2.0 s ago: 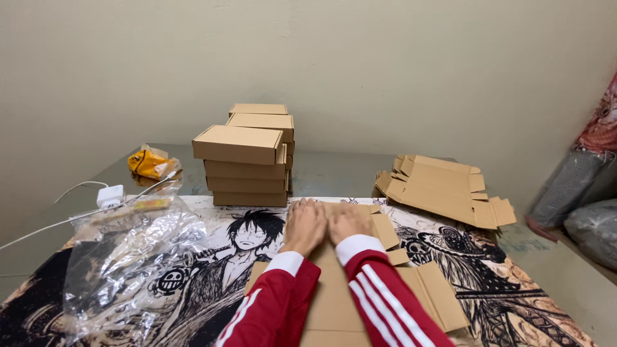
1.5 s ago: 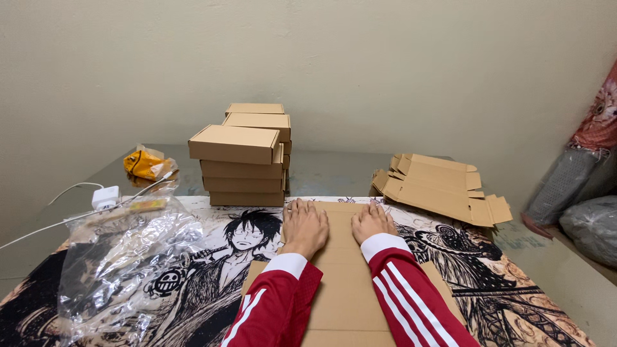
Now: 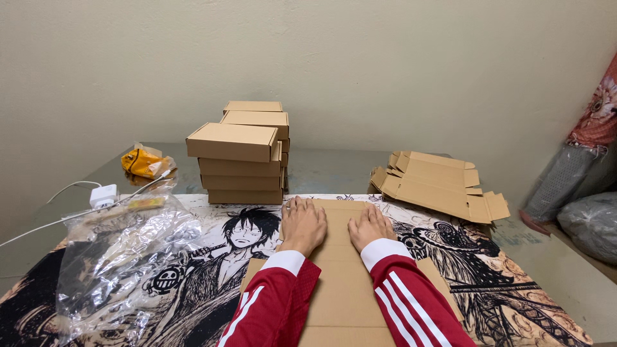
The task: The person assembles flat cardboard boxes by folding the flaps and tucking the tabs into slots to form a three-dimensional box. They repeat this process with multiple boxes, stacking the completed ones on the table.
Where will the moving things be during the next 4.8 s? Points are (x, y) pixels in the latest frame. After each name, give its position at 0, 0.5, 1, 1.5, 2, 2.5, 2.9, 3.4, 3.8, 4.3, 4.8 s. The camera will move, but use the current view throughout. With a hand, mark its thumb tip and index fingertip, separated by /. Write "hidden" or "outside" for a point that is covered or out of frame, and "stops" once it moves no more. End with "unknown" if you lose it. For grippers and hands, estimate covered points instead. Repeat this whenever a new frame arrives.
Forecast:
flat brown cardboard box blank: (341, 268) (342, 268) (343, 268) (341, 271) (341, 263) (343, 257) (341, 256) (343, 256) (350, 255) stops
left hand: (321, 209)/(308, 201) (325, 213)/(310, 203) (334, 227)/(320, 214) (326, 218)/(320, 212) (322, 221)/(316, 210) (323, 231)/(310, 215) (318, 230)/(309, 214) (316, 230)/(309, 215) (327, 242)/(320, 232) (329, 279)/(314, 238) (336, 296)/(314, 241)
right hand: (351, 217)/(365, 208) (351, 217)/(365, 209) (352, 227)/(368, 217) (332, 243)/(357, 225) (331, 234)/(358, 219) (345, 234)/(367, 220) (336, 256)/(360, 235) (334, 260)/(334, 235) (369, 258)/(375, 236) (391, 269)/(385, 239) (393, 297)/(389, 245)

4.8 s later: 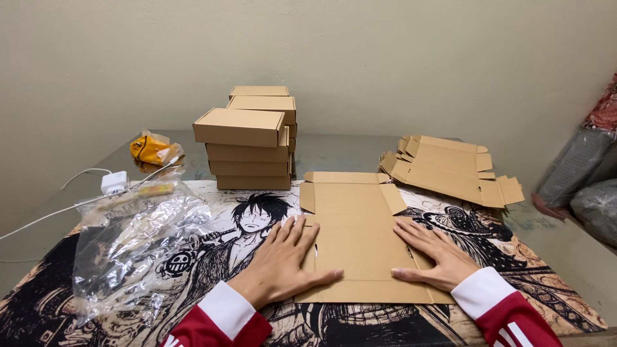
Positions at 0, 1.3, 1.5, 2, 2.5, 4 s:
flat brown cardboard box blank: (356, 234) (358, 233) (370, 235) (533, 165) (397, 253) (353, 249)
left hand: (339, 273)/(318, 221) (339, 266)/(320, 221) (341, 263)/(329, 221) (319, 216)/(326, 193) (304, 203)/(303, 180) (316, 252)/(316, 241)
right hand: (396, 276)/(394, 226) (438, 255)/(449, 229) (453, 238)/(452, 219) (495, 182)/(503, 164) (375, 323)/(346, 277) (373, 198)/(381, 188)

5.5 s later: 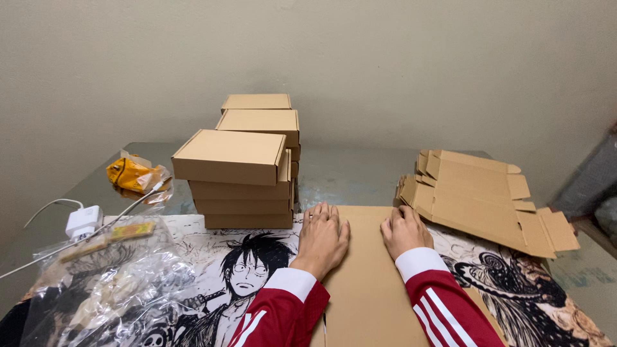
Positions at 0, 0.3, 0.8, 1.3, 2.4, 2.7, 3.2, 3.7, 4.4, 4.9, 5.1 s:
flat brown cardboard box blank: (368, 287) (369, 291) (370, 297) (368, 294) (367, 295) (362, 297) (356, 295) (360, 296) (372, 300) stops
left hand: (348, 223)/(335, 209) (346, 222)/(334, 208) (346, 227)/(337, 212) (347, 236)/(337, 214) (343, 239)/(337, 220) (342, 238)/(335, 220) (333, 222)/(331, 212) (342, 233)/(335, 219) (338, 239)/(331, 224) (344, 244)/(331, 224) (341, 245)/(330, 227)
right hand: (387, 221)/(394, 212) (386, 221)/(394, 208) (389, 231)/(400, 218) (398, 237)/(403, 222) (388, 241)/(398, 233) (366, 238)/(380, 224) (329, 241)/(337, 215) (357, 238)/(361, 222) (406, 248)/(407, 231) stops

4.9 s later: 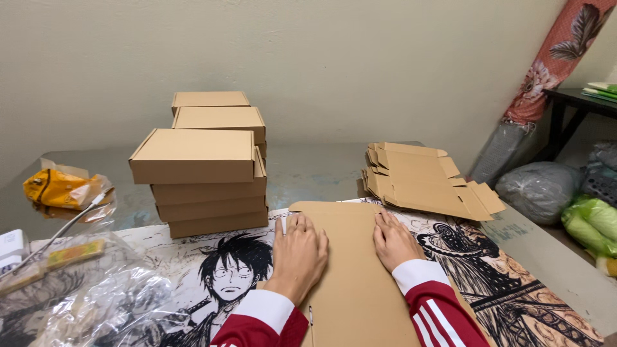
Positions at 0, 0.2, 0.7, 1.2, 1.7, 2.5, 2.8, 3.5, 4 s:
flat brown cardboard box blank: (354, 285) (354, 286) (355, 285) (354, 278) (357, 276) stops
left hand: (324, 234)/(308, 217) (321, 236)/(307, 221) (321, 238)/(304, 220) (320, 233)/(304, 219) (320, 242)/(307, 219) (323, 244)/(310, 225) (322, 247)/(310, 229) (323, 256)/(312, 237) (327, 259)/(315, 239)
right hand: (377, 229)/(376, 214) (377, 230)/(376, 214) (376, 230)/(377, 213) (369, 227)/(372, 211) (373, 232)/(374, 213) (388, 242)/(384, 233) (389, 241)/(385, 235) (391, 252)/(387, 243) (390, 257)/(388, 248)

